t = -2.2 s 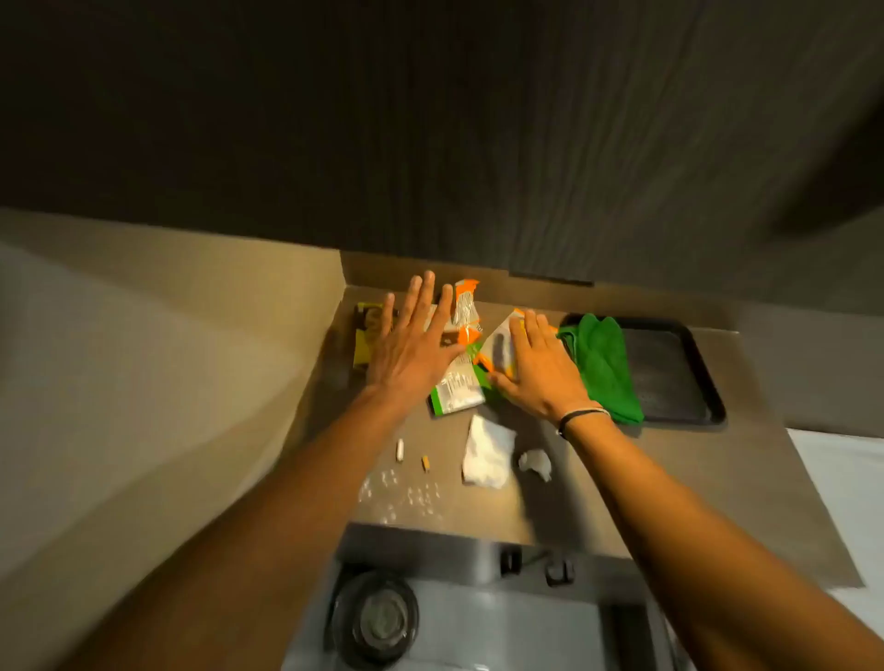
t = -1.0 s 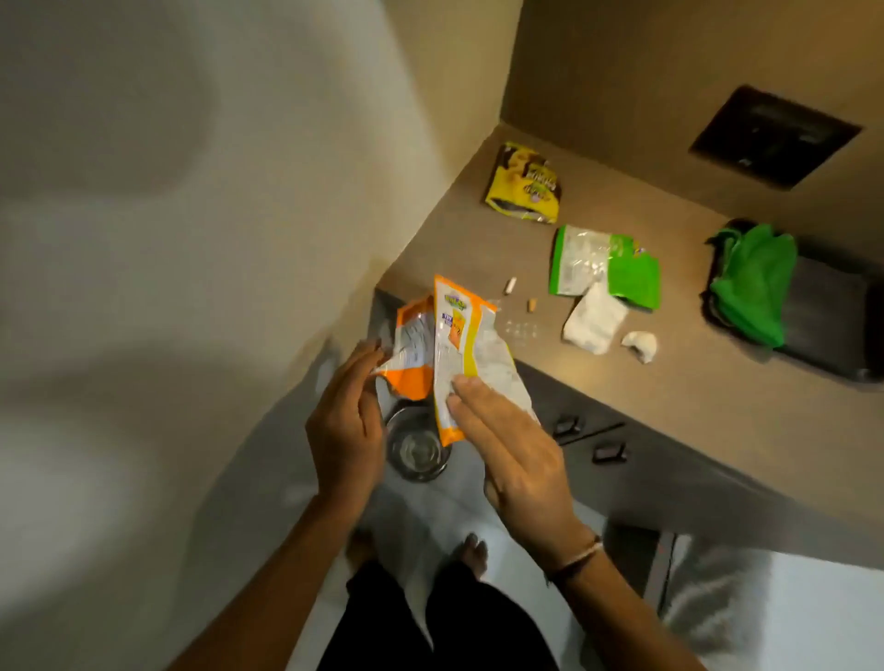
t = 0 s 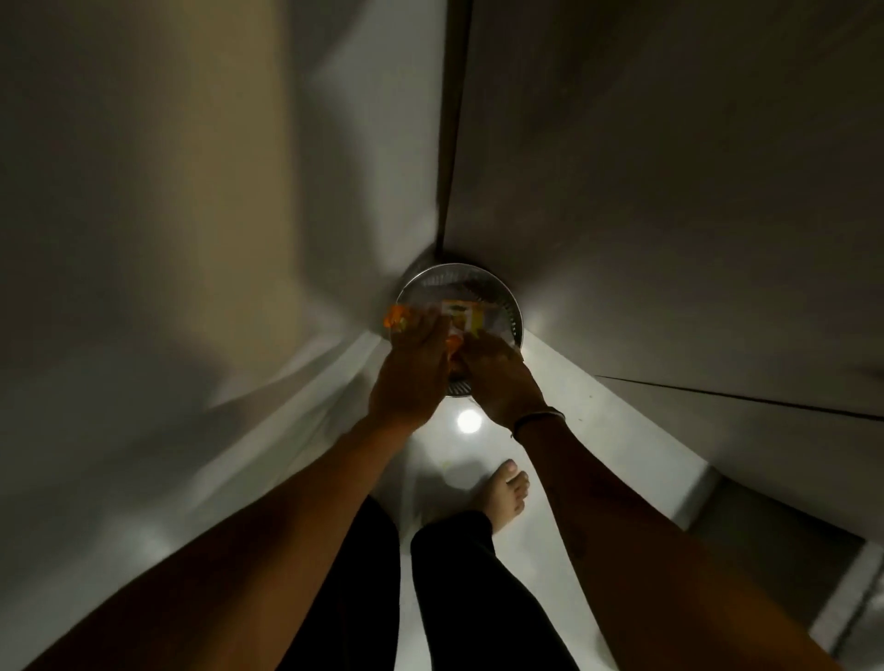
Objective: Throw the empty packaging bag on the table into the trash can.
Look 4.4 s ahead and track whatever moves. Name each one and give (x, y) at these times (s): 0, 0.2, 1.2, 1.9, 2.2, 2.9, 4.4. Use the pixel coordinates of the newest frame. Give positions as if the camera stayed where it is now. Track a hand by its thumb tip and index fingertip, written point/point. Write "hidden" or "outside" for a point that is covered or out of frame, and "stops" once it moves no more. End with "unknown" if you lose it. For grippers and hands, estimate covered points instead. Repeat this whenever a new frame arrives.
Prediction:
orange snack wrapper: (403, 320) (410, 326) (481, 346) (481, 346) (481, 346) (481, 346) hidden
left hand: (448, 351)/(440, 323) (463, 370)/(461, 325) unknown
right hand: (462, 375)/(455, 346) (481, 373)/(471, 330) unknown

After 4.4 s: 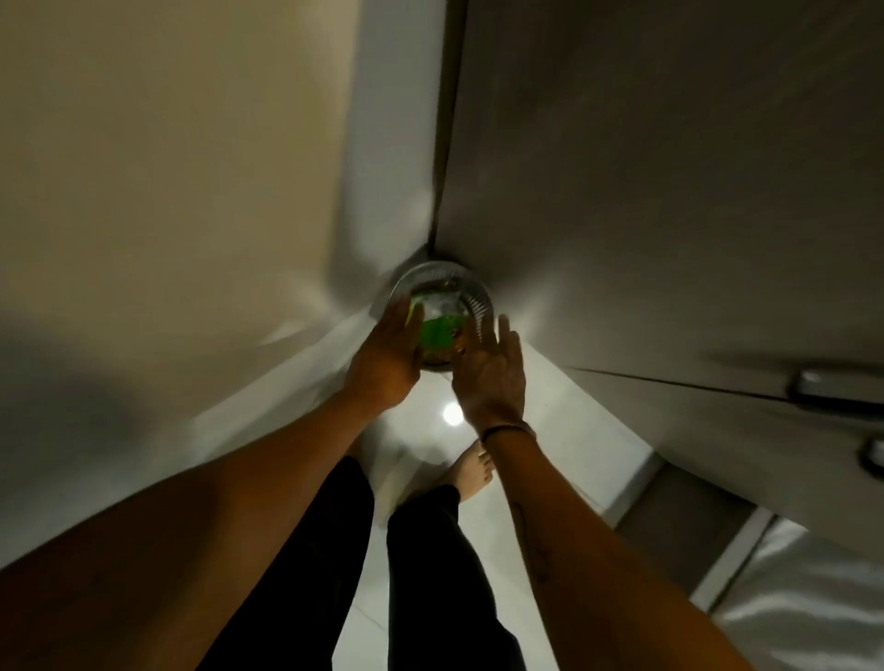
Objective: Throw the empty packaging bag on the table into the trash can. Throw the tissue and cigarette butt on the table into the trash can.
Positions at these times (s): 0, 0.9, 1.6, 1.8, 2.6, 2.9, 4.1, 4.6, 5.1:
flat white tissue: hidden hidden outside (604, 402) (434, 299) stops

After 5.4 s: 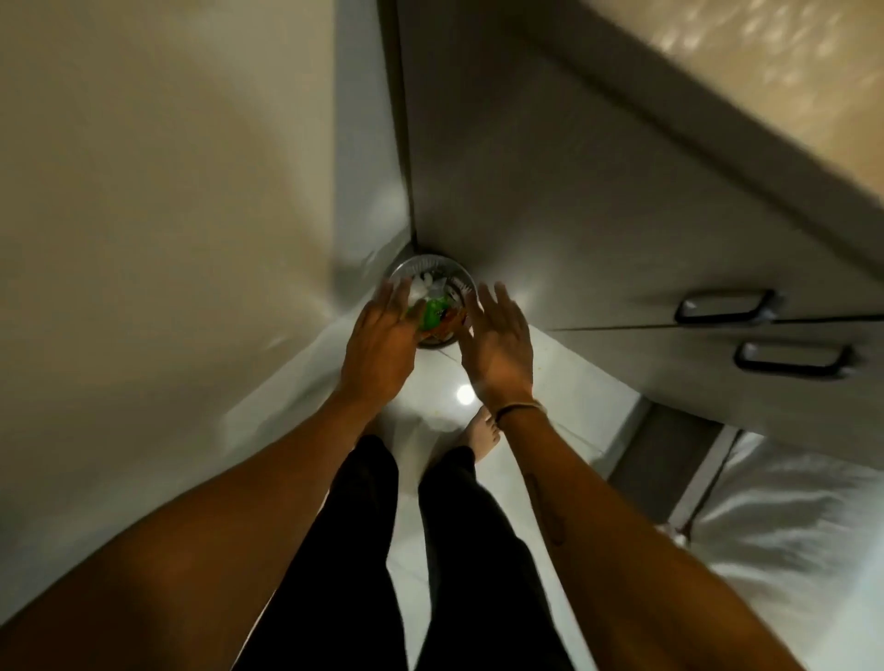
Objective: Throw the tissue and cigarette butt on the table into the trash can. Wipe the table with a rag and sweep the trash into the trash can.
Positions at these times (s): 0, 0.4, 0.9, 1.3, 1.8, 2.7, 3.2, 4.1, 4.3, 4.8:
yellow and brown snack bag: hidden hidden hidden hidden hidden hidden hidden (375, 346) (361, 371) (350, 317)
green and white snack bag: (434, 313) (434, 313) (434, 313) (434, 313) (434, 313) (434, 313) (434, 313) (409, 356) (406, 382) (432, 349)
flat white tissue: (425, 286) (425, 286) (425, 286) (425, 286) (425, 286) (425, 286) (425, 286) (399, 321) (393, 340) (406, 266)
green rag: outside outside outside outside outside (607, 214) (482, 310) (485, 317) (490, 304) (618, 211)
metal mesh trash can: (432, 299) (432, 299) (432, 299) (432, 299) (432, 299) (432, 299) (432, 299) (424, 335) (414, 350) (453, 286)
left hand: (409, 338)/(418, 296) (500, 290)/(493, 179) outside outside outside (487, 219)/(428, 72) (418, 330)/(393, 285) (380, 347)/(377, 332) (357, 369)/(357, 346) (347, 335)/(359, 299)
right hand: (457, 329)/(472, 291) (567, 300)/(645, 189) unknown

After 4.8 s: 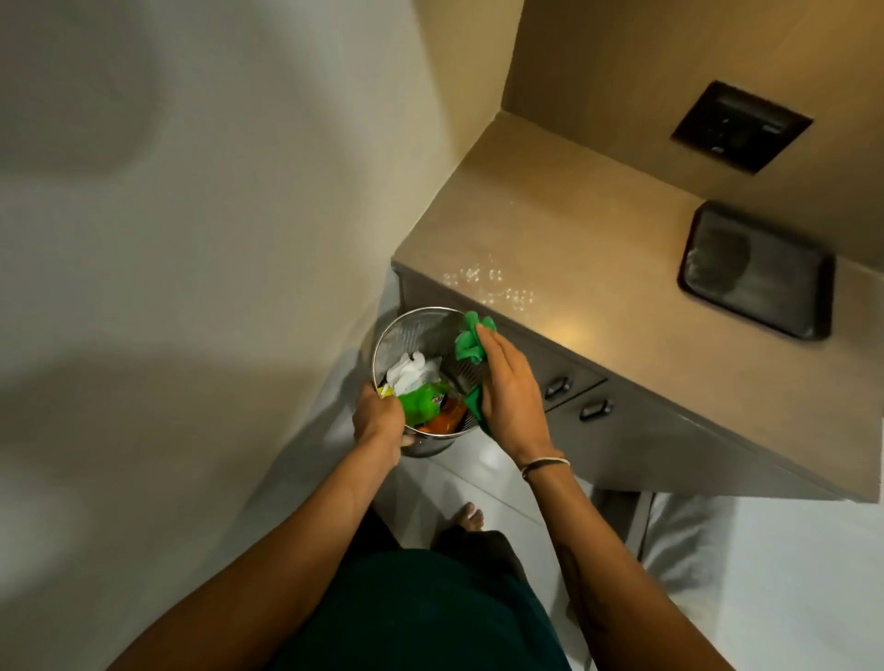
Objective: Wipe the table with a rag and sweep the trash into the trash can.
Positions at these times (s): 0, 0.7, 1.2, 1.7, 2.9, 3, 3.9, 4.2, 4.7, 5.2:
green and white snack bag: (420, 403) (430, 398) (413, 390) (404, 387) (401, 385) (401, 385) (413, 393) (435, 412) (418, 392) (398, 385)
flat white tissue: (409, 372) (424, 368) (407, 360) (402, 357) (395, 357) (395, 356) (413, 364) (437, 382) (413, 364) (394, 362)
green rag: (474, 349) (527, 275) (492, 302) (509, 248) (488, 231) (440, 224) (593, 297) (556, 251) (478, 203) (405, 261)
metal mesh trash can: (427, 376) (442, 371) (423, 363) (415, 358) (414, 359) (414, 358) (432, 373) (454, 389) (429, 368) (413, 366)
left hand: (388, 396)/(392, 383) (395, 382)/(394, 386) (380, 369)/(374, 362) (366, 368)/(373, 368) (360, 371)/(365, 372) (357, 370)/(364, 369) (385, 378)/(388, 379) (407, 393)/(410, 393) (395, 373)/(387, 374) (365, 381)/(363, 377)
right hand: (487, 382)/(485, 326) (523, 300)/(523, 266) (503, 316)/(493, 281) (505, 249)/(516, 225) (478, 234)/(494, 205) (437, 232)/(449, 201) (592, 290)/(631, 272) (553, 242)/(588, 223) (465, 199)/(476, 173) (419, 296)/(396, 262)

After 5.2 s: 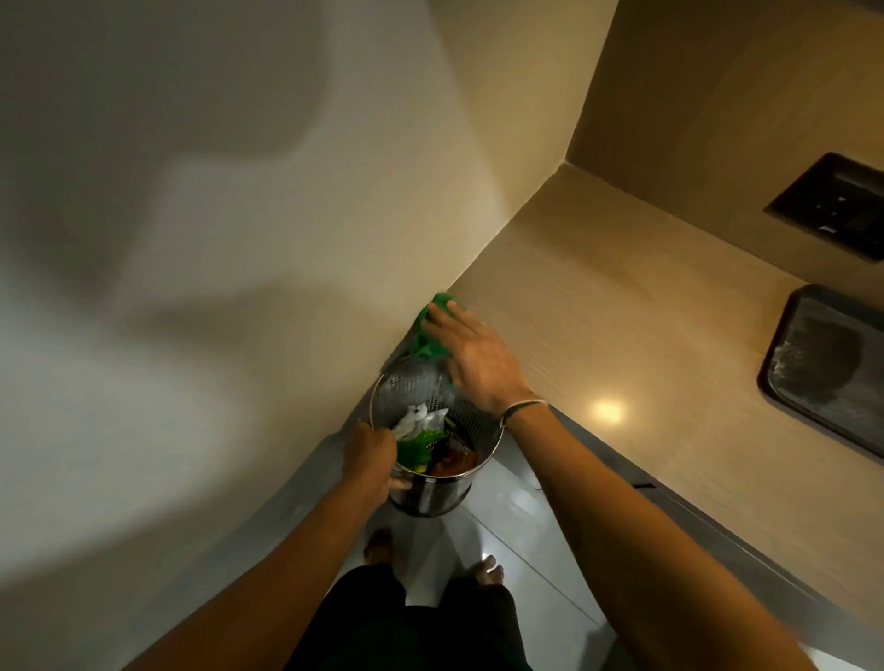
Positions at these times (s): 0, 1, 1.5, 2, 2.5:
green and white snack bag: (417, 447) (416, 507) (434, 475) (438, 469) (438, 469)
flat white tissue: (416, 422) (416, 486) (434, 461) (436, 456) hidden
green rag: (432, 329) (441, 498) (453, 477) (465, 477) (560, 429)
metal mesh trash can: (435, 429) (432, 498) (450, 462) stops
left hand: (382, 440)/(382, 433) (395, 525)/(398, 504) (421, 480)/(423, 467) (427, 485)/(415, 456) (510, 398)/(505, 342)
right hand: (448, 361)/(428, 322) (442, 520)/(439, 486) (458, 491)/(452, 468) (474, 502)/(471, 461) (580, 456)/(597, 399)

